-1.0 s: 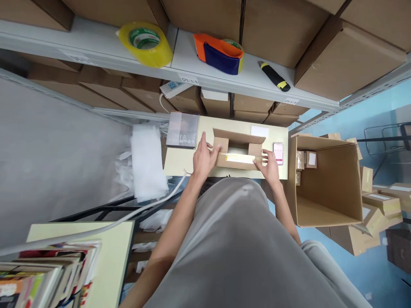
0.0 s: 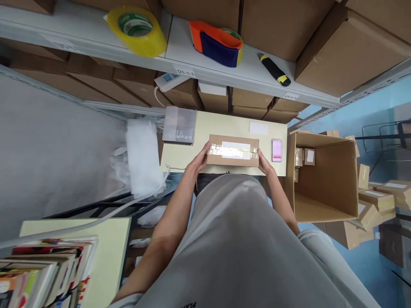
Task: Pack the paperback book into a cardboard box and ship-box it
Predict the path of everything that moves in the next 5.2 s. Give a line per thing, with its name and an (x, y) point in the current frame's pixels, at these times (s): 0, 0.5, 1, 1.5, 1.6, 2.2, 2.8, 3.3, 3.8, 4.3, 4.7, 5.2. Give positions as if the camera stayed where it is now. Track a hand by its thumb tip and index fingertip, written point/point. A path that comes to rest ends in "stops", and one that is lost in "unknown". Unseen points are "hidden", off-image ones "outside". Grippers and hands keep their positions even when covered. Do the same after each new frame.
small brown cardboard box: (233, 151) (230, 141) (231, 147) (230, 146) (230, 146) (219, 143) (216, 141) stops
orange and blue tape dispenser: (216, 44) (216, 44) (216, 44) (216, 44) (216, 44) (216, 44) (214, 41) (202, 109) (212, 139) (210, 149) (209, 152) (210, 156)
left hand: (211, 142)/(218, 143) (213, 133)/(215, 134) (215, 140)/(212, 141) (217, 141)/(212, 138) (218, 141)/(213, 138) (208, 138)/(204, 133) (185, 69)/(184, 53) (183, 133)/(191, 135) (196, 151)/(202, 150) (179, 156)/(188, 153) (185, 157)/(189, 156) (172, 154)/(182, 141)
right hand: (258, 147)/(247, 149) (251, 136)/(246, 138) (252, 144)/(247, 144) (252, 144)/(250, 146) (252, 144)/(251, 146) (242, 140)/(248, 141) (222, 55)/(229, 40) (192, 121)/(205, 119) (196, 152)/(208, 144) (196, 161)/(205, 153) (196, 164)/(206, 154) (207, 172)/(213, 162)

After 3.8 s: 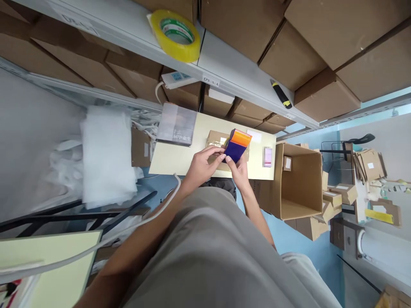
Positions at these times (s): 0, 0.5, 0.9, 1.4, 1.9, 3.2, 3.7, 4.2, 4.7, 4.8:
orange and blue tape dispenser: (237, 145) (243, 154) (241, 156) (232, 160) (241, 162) (230, 169) (225, 170) (219, 171) (240, 145) (238, 143)
left hand: (226, 154)/(226, 154) (222, 158)/(222, 156) (223, 159)/(221, 159) (219, 156)/(221, 146) (215, 164)/(221, 160) (207, 170)/(213, 174) (214, 164)/(207, 167) (210, 161)/(206, 165) (199, 138)/(196, 140) (200, 139)/(196, 141)
right hand: (227, 156)/(228, 149) (234, 163)/(232, 156) (232, 165)/(232, 157) (229, 173)/(232, 165) (243, 171)/(238, 166) (229, 179)/(227, 171) (224, 181)/(224, 171) (221, 182)/(225, 172) (241, 149)/(245, 151) (239, 147)/(244, 149)

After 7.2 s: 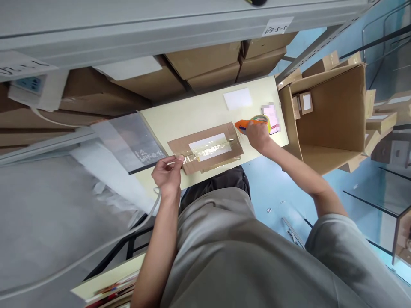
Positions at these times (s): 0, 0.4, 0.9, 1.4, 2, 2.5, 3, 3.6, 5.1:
small brown cardboard box: (206, 148) (206, 148) (208, 153) (206, 154) (200, 149) (196, 147) (194, 146) (196, 138) (187, 145)
orange and blue tape dispenser: (256, 128) (247, 129) stops
left hand: (181, 156)/(174, 158) (178, 156)/(174, 156) (190, 152)/(183, 152) (180, 158)/(183, 155) (183, 175)/(181, 165) (144, 145)/(161, 147) unknown

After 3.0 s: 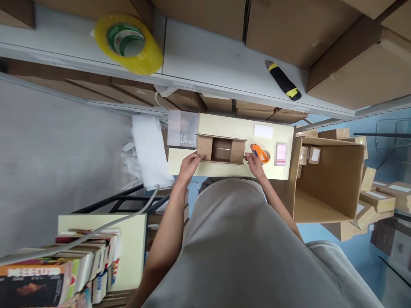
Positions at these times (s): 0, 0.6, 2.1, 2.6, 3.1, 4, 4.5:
small brown cardboard box: (221, 150) (225, 145) (219, 147) (218, 148) (224, 151) (235, 156) (225, 152)
grey paperback book: (183, 129) (183, 129) (183, 130) (160, 116) (206, 142) (243, 137) (226, 138)
right hand: (245, 152)/(243, 155) (235, 153)/(239, 131) (237, 166)/(249, 158) (223, 145)/(225, 144) unknown

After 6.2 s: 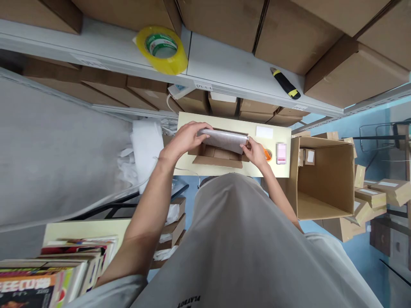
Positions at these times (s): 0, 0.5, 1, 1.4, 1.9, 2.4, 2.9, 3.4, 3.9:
small brown cardboard box: (220, 153) (220, 153) (220, 153) (223, 146) (230, 150) (229, 152) (232, 148) (229, 150) (229, 150)
grey paperback book: (223, 139) (224, 143) (224, 147) (223, 143) (230, 147) (230, 147) (230, 147) hidden hidden
left hand: (208, 136)/(213, 132) (208, 135)/(216, 134) (213, 144)/(219, 143) (205, 140)/(208, 128) (207, 147)/(207, 144) (227, 173)/(223, 155) (226, 153)/(218, 131) (215, 149)/(218, 148) (214, 150)/(218, 148)
right hand: (240, 145)/(242, 145) (236, 155)/(235, 155) (233, 156)/(232, 151) (242, 152)/(245, 145) (250, 154)/(250, 155) (241, 171)/(240, 158) (243, 155)/(252, 137) (243, 155)/(244, 149) (259, 157)/(261, 155)

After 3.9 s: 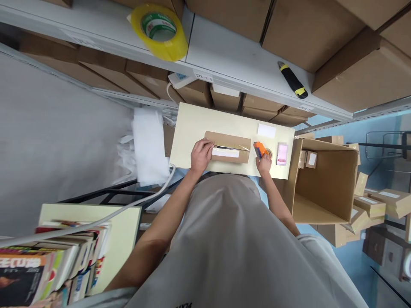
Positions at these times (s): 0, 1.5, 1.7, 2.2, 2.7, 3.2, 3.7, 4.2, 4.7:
orange and blue tape dispenser: (261, 151) (186, 148) (184, 145) (180, 139) (182, 137) (184, 139) (176, 143) (205, 146) (278, 156)
left hand: (212, 146)/(216, 144) (204, 135)/(212, 141) (209, 137)/(212, 141) (209, 142)/(210, 142) (192, 136)/(192, 137) (203, 137)/(202, 140) (210, 137)/(209, 131) (211, 138)/(214, 136) (213, 138)/(213, 137)
right hand: (258, 156)/(261, 155) (221, 149)/(228, 148) unknown

